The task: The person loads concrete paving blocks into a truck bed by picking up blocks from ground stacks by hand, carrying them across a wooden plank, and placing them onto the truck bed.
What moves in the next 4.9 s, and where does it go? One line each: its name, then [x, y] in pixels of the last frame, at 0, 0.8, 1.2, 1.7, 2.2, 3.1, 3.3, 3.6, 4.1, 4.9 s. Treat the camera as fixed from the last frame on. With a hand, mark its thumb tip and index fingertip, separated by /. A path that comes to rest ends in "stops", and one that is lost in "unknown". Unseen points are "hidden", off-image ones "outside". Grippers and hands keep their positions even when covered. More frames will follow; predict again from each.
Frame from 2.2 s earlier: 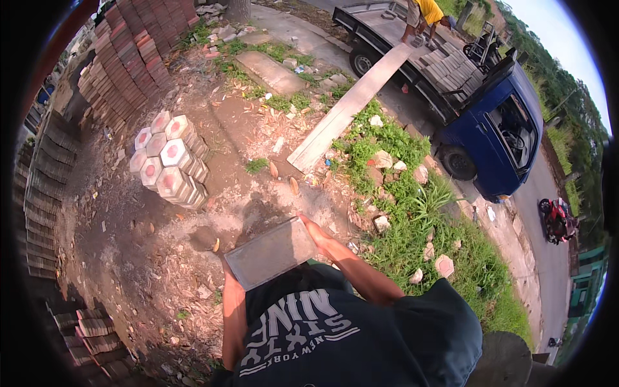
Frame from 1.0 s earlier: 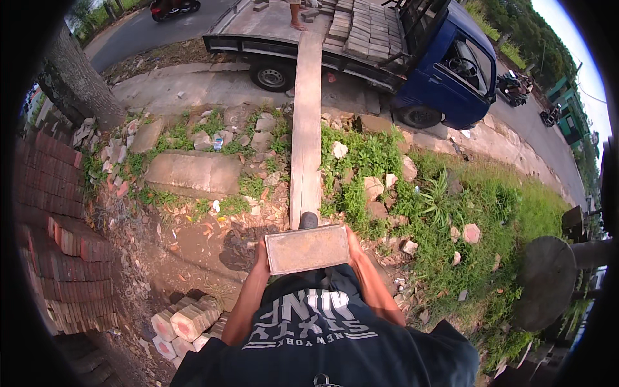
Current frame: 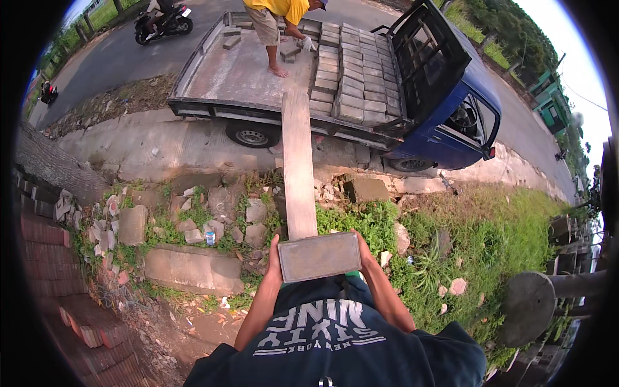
tan-grey rectangular concrete paving block: [319, 256] [302, 136] [303, 103] [302, 56] [303, 26] [299, 19] [291, 22] [283, 15] [293, 24] [299, 38]
left hand: [275, 235]/[301, 241] [264, 111]/[285, 124] [268, 85]/[287, 95] [273, 38]/[289, 49] [283, 12]/[295, 22] [298, 3]/[300, 13] [294, 8]/[295, 18] [292, 4]/[290, 13] [306, 16]/[301, 22] [306, 32]/[303, 37]
right hand: [352, 229]/[335, 237] [333, 119]/[319, 127] [331, 89]/[318, 99] [329, 48]/[317, 59] [332, 23]/[319, 31] [325, 27]/[315, 29] [315, 30]/[308, 32] [304, 23]/[299, 26] [306, 35]/[301, 37] [310, 48]/[303, 50]

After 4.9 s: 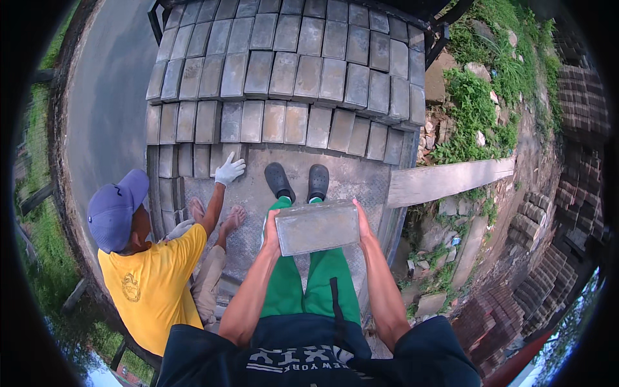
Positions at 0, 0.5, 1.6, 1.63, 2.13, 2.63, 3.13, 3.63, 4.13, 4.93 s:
tan-grey rectangular concrete paving block: [317, 227] [302, 197] [262, 160] [262, 160] [258, 160] [259, 157] [286, 185] [283, 175] [283, 165] [278, 165]
left hand: [279, 209]/[293, 212] [273, 198]/[287, 197] [251, 175]/[260, 177] [251, 174]/[259, 177] [249, 174]/[254, 180] [256, 165]/[248, 165] [259, 183]/[262, 191] [255, 173]/[260, 184] [269, 181]/[274, 191] [255, 175]/[262, 177]
right hand: [357, 200]/[341, 206] [320, 169]/[316, 177] [260, 169]/[269, 166] [259, 171]/[270, 166] [257, 174]/[271, 163] [261, 166]/[274, 169] [288, 190]/[302, 193] [285, 181]/[297, 183] [287, 182]/[300, 169] [284, 181]/[286, 181]

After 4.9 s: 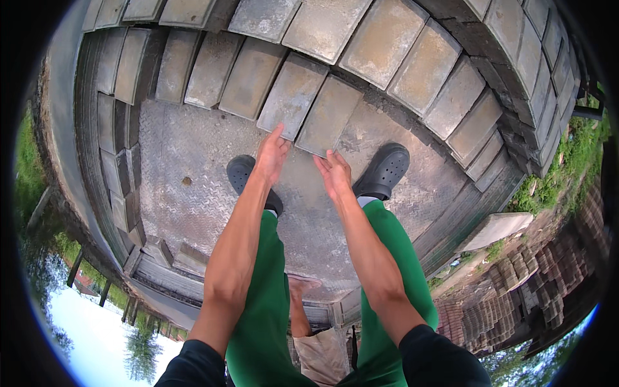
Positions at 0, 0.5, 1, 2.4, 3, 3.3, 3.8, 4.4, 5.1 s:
tan-grey rectangular concrete paving block: [329, 116] [339, 115] [337, 118] [333, 136] [338, 112] [342, 110] [327, 108] stops
left hand: [279, 123]/[286, 124] [307, 134]/[289, 135] [315, 158]/[309, 163] [318, 159]/[305, 161] [312, 137]/[309, 141] [313, 131]/[313, 136] [264, 125]/[262, 132] outside/[355, 360] outside
right hand: [328, 149]/[326, 146] [339, 139]/[337, 148] [352, 122]/[371, 114] [346, 142]/[337, 155] [337, 135]/[349, 123] [338, 131]/[360, 120] [311, 147]/[314, 146] [357, 350]/[341, 317] [397, 382]/[394, 368]

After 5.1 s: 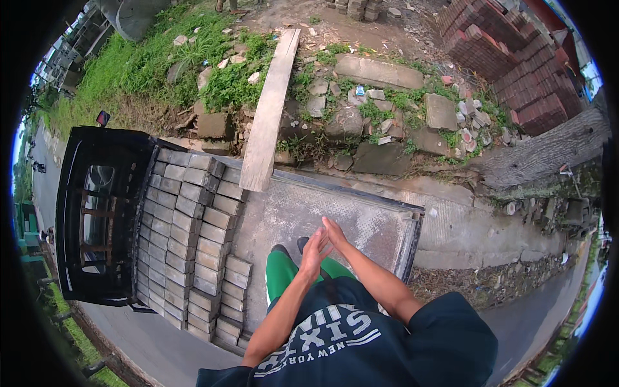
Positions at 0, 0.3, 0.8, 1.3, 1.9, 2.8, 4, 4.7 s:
left hand: [318, 233]/[323, 230] [323, 173]/[325, 186] [342, 104]/[340, 104] [362, 42]/[360, 46] [367, 2]/[370, 8] outside outside outside
right hand: [325, 217]/[320, 221] [354, 184]/[348, 187] [406, 125]/[403, 131] [408, 98]/[405, 101] outside/[367, 3] outside outside outside

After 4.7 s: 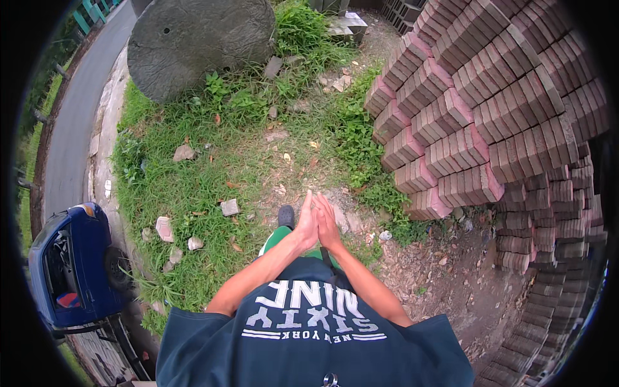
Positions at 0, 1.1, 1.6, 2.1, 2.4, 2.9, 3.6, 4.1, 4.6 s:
left hand: [308, 189]/[327, 195] [346, 28]/[344, 30] outside outside outside [433, 3]/[433, 5] [459, 11]/[459, 12] [472, 19]/[470, 19] [479, 18]/[479, 20]
right hand: [320, 211]/[315, 198] [358, 31]/[357, 34] [391, 7]/[392, 10] [414, 2]/[416, 4] [422, 2]/[424, 4] [435, 9]/[436, 11] [460, 14]/[460, 16] [475, 22]/[475, 24] [483, 23]/[483, 24]

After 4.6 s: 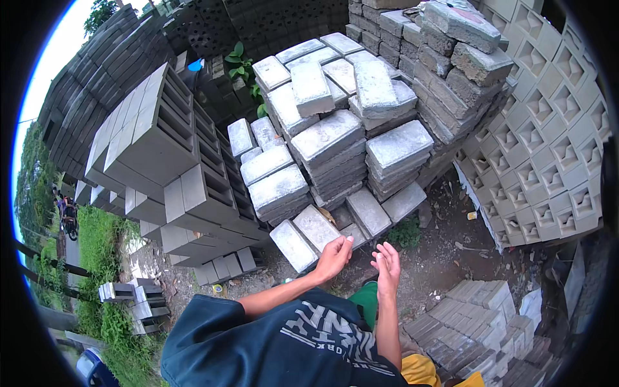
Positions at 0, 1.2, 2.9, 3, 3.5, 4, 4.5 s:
left hand: [351, 239]/[350, 253] [534, 242]/[529, 252] [561, 321]/[554, 328] [561, 322]/[554, 330] [560, 337]/[558, 345] [557, 344]/[555, 347] unknown
right hand: [380, 255]/[386, 243] [532, 253]/[530, 254] [560, 319]/[554, 321] [559, 320]/[555, 321] [554, 333]/[554, 331] [550, 345]/[546, 346] unknown

